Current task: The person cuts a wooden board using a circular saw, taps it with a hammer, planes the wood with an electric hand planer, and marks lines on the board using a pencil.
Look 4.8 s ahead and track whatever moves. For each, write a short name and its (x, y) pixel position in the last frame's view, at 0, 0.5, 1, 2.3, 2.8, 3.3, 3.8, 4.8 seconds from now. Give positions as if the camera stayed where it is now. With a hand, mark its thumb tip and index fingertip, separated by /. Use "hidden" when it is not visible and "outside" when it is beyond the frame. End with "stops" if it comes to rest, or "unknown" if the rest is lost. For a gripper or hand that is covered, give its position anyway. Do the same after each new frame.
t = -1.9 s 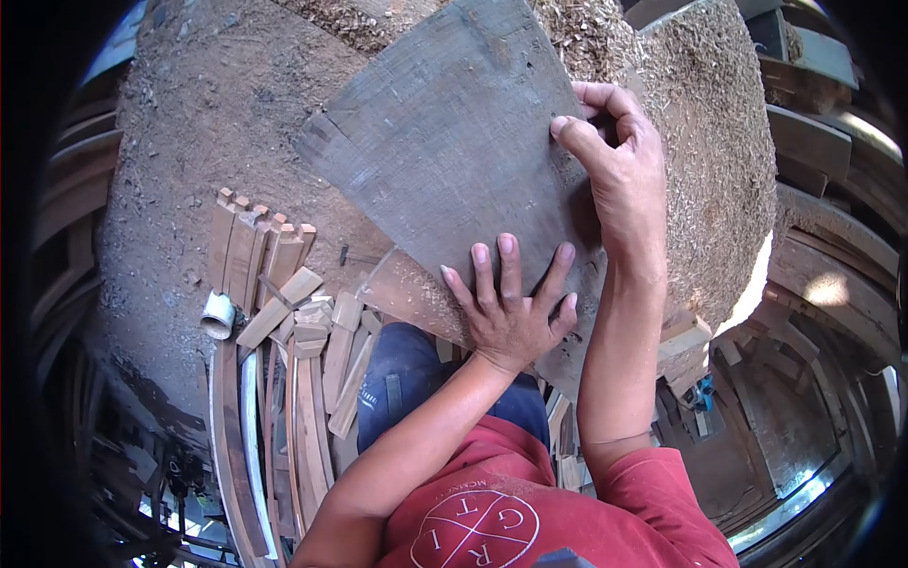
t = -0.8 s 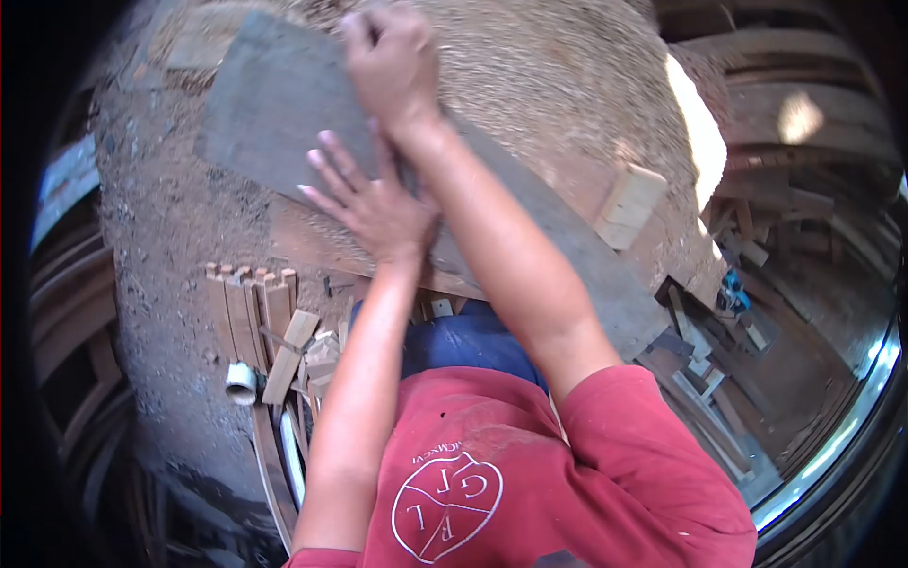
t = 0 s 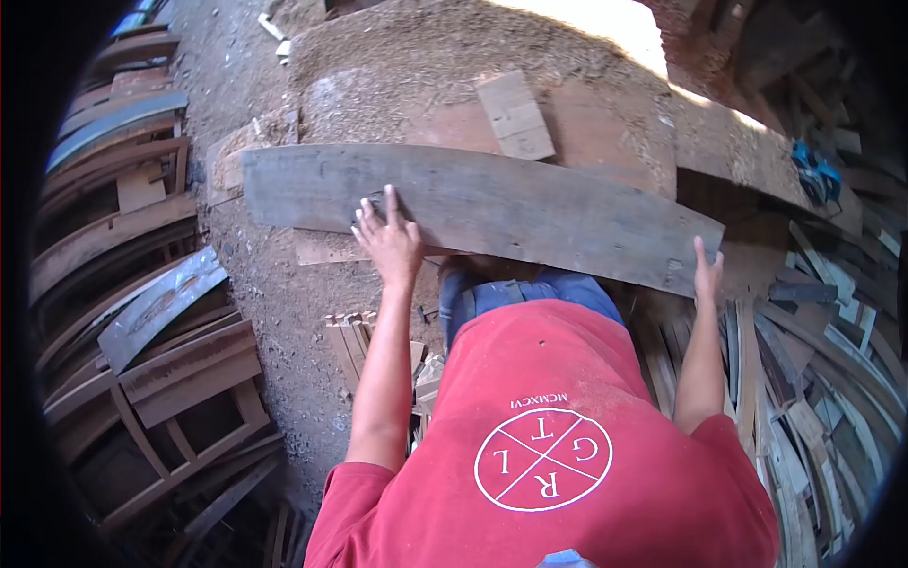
long weathered wooden plank: (480, 206) (536, 212) (551, 214) (601, 159) (583, 133) (584, 116) (584, 119) (669, 130)
small pale wooden block: (515, 116) (515, 116) (522, 111) (755, 132) hidden hidden hidden hidden
left hand: (405, 220)/(389, 185) (448, 185)/(411, 164) (541, 125)/(492, 100) (620, 109)/(611, 62) (488, 164)/(437, 165) (495, 161)/(464, 128) (568, 154)/(529, 96) (727, 165)/(715, 135)
right hand: (696, 238)/(713, 249) (697, 242)/(702, 250) (705, 239)/(710, 251) (760, 174)/(770, 192) (801, 165)/(804, 176) (757, 195)/(770, 196) (648, 373)/(649, 367) (826, 182)/(837, 174)

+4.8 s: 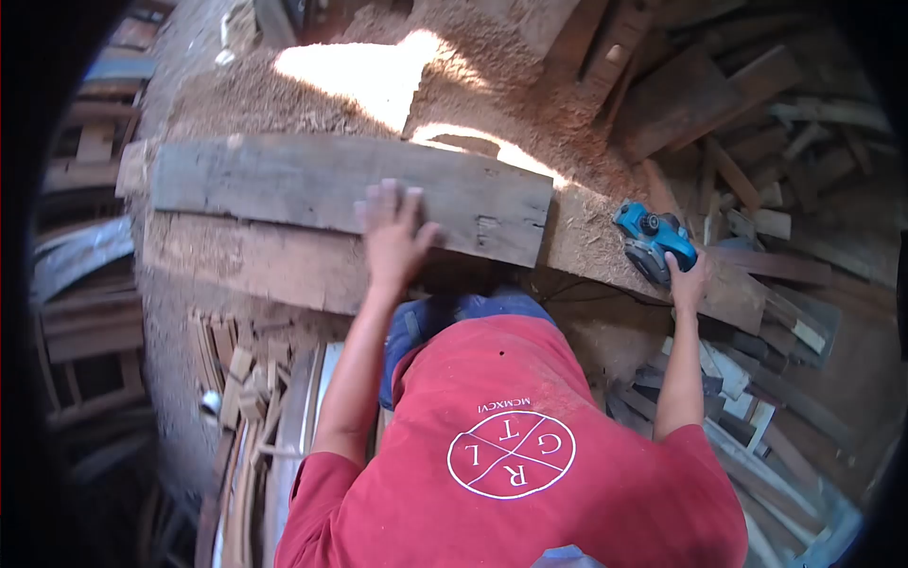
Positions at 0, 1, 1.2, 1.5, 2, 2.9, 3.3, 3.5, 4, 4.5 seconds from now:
blue corded electric hand planer: (654, 241) (556, 252) (562, 252) (589, 264) (566, 262) (408, 225) (340, 216) (301, 212) (217, 206) (178, 208)
left hand: (433, 226)/(414, 190) (538, 271)/(519, 238) (548, 259)/(531, 238) (595, 241)/(571, 272) (527, 194)/(543, 227) (546, 303)/(557, 283) (514, 258)/(519, 250) (489, 280)/(495, 278) (368, 296)/(394, 273) (309, 275)/(327, 241)
right hand: (668, 256)/(696, 246) (577, 271)/(573, 241) (579, 269)/(568, 240) (609, 268)/(591, 240) (588, 274)/(572, 240) (428, 230)/(405, 202) (355, 220)/(337, 197) (313, 216)/(296, 193) (219, 206)/(210, 188) (171, 209)/(168, 195)

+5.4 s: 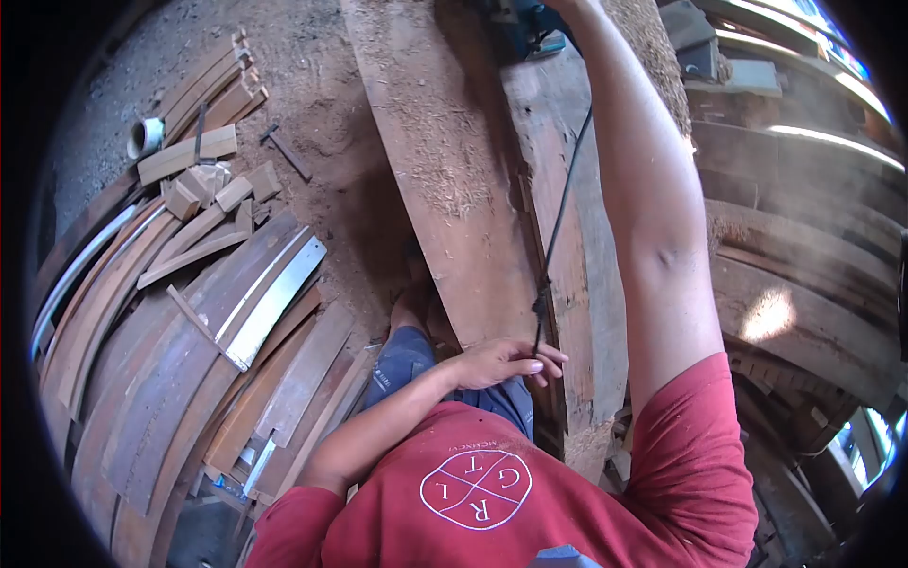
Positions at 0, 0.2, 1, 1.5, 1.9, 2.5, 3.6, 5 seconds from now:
blue corded electric hand planer: (522, 17) (530, 46) (605, 362) (604, 437) (616, 365) (599, 167) (572, 54) (637, 332)
left hand: (542, 366)/(561, 360) (511, 391)/(531, 390) (508, 428)/(517, 428) (543, 448)/(548, 446) (521, 430)/(534, 425) (564, 402)/(572, 409) (545, 373)/(556, 353) (559, 425)/(561, 416)
right hand: outside (557, 20)/(562, 21) (612, 387)/(627, 361) (605, 450)/(618, 436) (623, 381)/(633, 360) (615, 191)/(625, 164) outside (646, 348)/(656, 327)

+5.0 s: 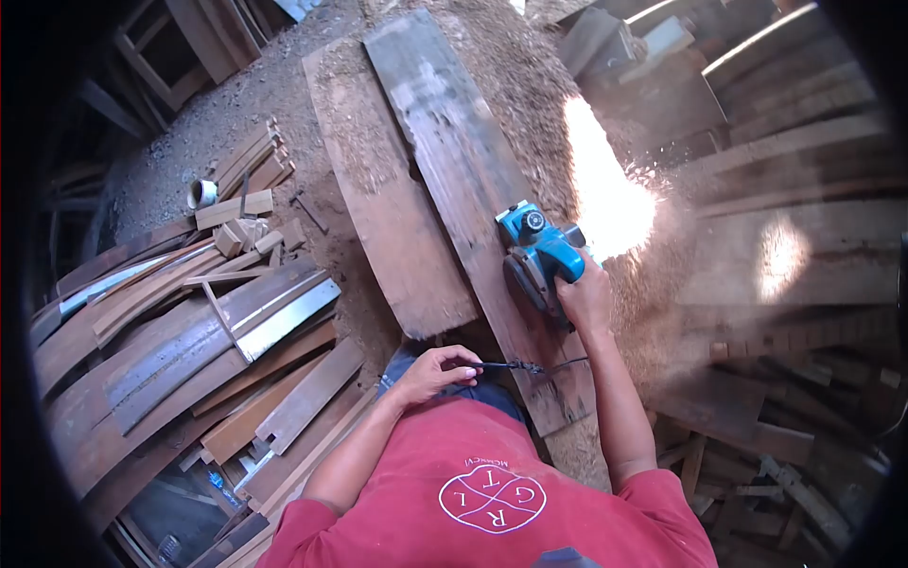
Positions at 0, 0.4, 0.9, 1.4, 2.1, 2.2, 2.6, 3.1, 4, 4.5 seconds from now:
blue corded electric hand planer: (542, 256) (475, 118) (440, 54) (419, 24) (430, 27) (436, 39) (523, 209) (612, 435) (444, 104) (395, 26)
left hand: (472, 371)/(478, 363) (439, 309)/(446, 302) (431, 243)/(440, 235) (435, 196)/(444, 193) (413, 201)/(415, 192) (405, 224)/(407, 213) (439, 348)/(445, 338) (521, 459)/(527, 456) (418, 318)/(425, 315) (401, 223)/(404, 218)
right hand: (561, 272)/(568, 248) (499, 133)/(505, 122) (461, 57)/(469, 49) (432, 11)/(447, 10) outside (438, 4)/(446, 5) (547, 214)/(554, 201) (620, 455)/(630, 436) (468, 115)/(478, 101) (406, 12)/(419, 10)

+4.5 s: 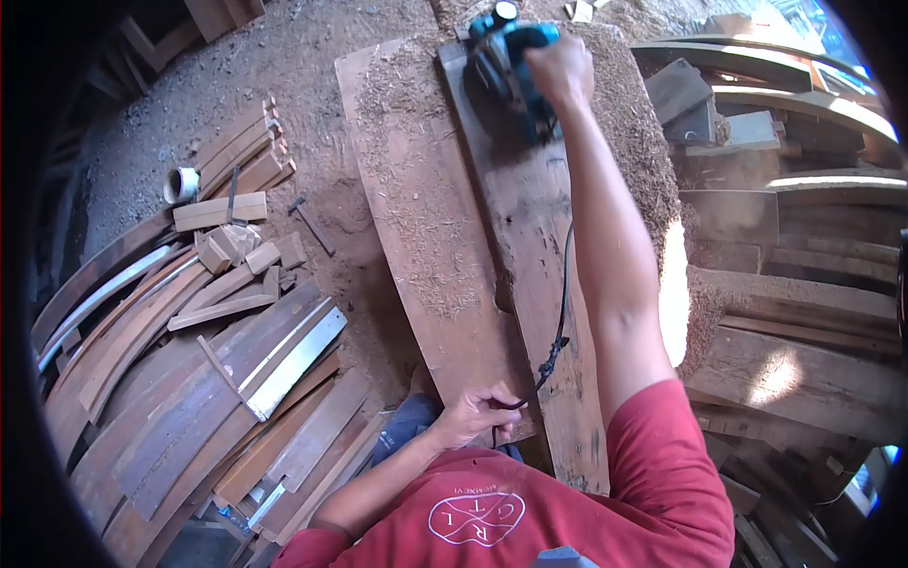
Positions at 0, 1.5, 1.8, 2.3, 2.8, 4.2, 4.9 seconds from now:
long weathered wooden plank: (542, 248) (542, 248) (542, 248) (594, 451) outside outside outside
blue corded electric hand planer: (514, 68) (594, 557) (596, 546) (603, 549) stops
left hand: (514, 415)/(517, 408) (524, 534)/(522, 528) (515, 519)/(513, 508) (475, 521)/(470, 510) (538, 555)/(534, 524) outside outside
right hand: (535, 51)/(549, 49) (587, 554)/(593, 548) (597, 540)/(596, 538) (598, 487)/(606, 474) (612, 558)/(630, 540) outside outside

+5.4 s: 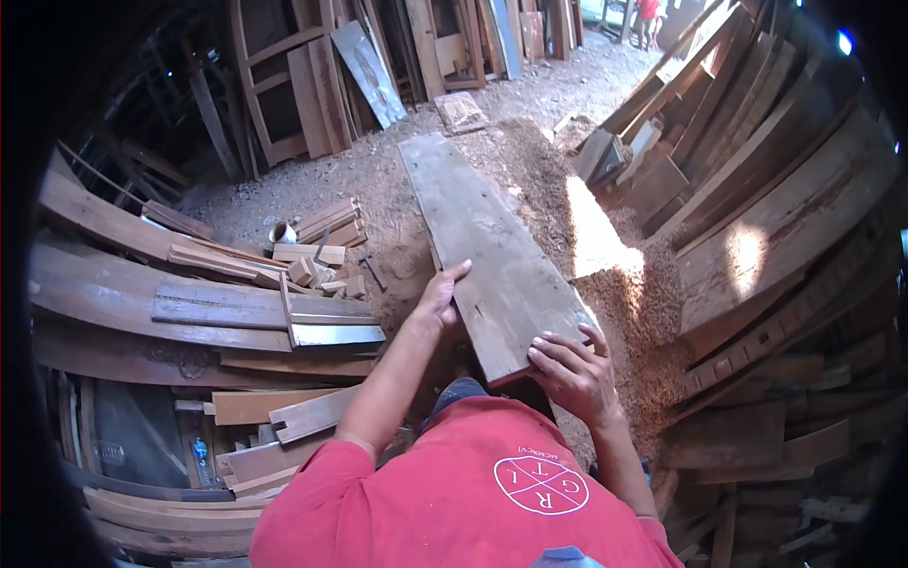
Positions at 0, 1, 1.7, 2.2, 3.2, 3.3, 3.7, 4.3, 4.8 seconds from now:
long weathered wooden plank: (485, 241) (536, 257) (545, 269) (544, 273) (526, 252) (526, 252) (526, 252) (539, 283) (546, 289)
blue corded electric hand planer: (632, 478) (632, 478) (622, 464) (622, 463) (537, 322) (529, 304) (539, 299) (631, 429) (621, 410)
left hand: (466, 253)/(480, 261) (533, 296)/(533, 293) (559, 368)/(565, 337) (579, 368)/(592, 342) (487, 316)/(493, 300) (485, 332)/(491, 322) (492, 355)/(499, 356) (557, 392)/(571, 370) (548, 372)/(553, 345)
right hand: (537, 375)/(538, 353) (608, 366)/(606, 367) (621, 480)/(631, 481) (617, 480)/(627, 478) (547, 343)/(552, 323) (537, 321)/(544, 303) (550, 305)/(557, 290) (632, 444)/(642, 443) (618, 429)/(628, 427)

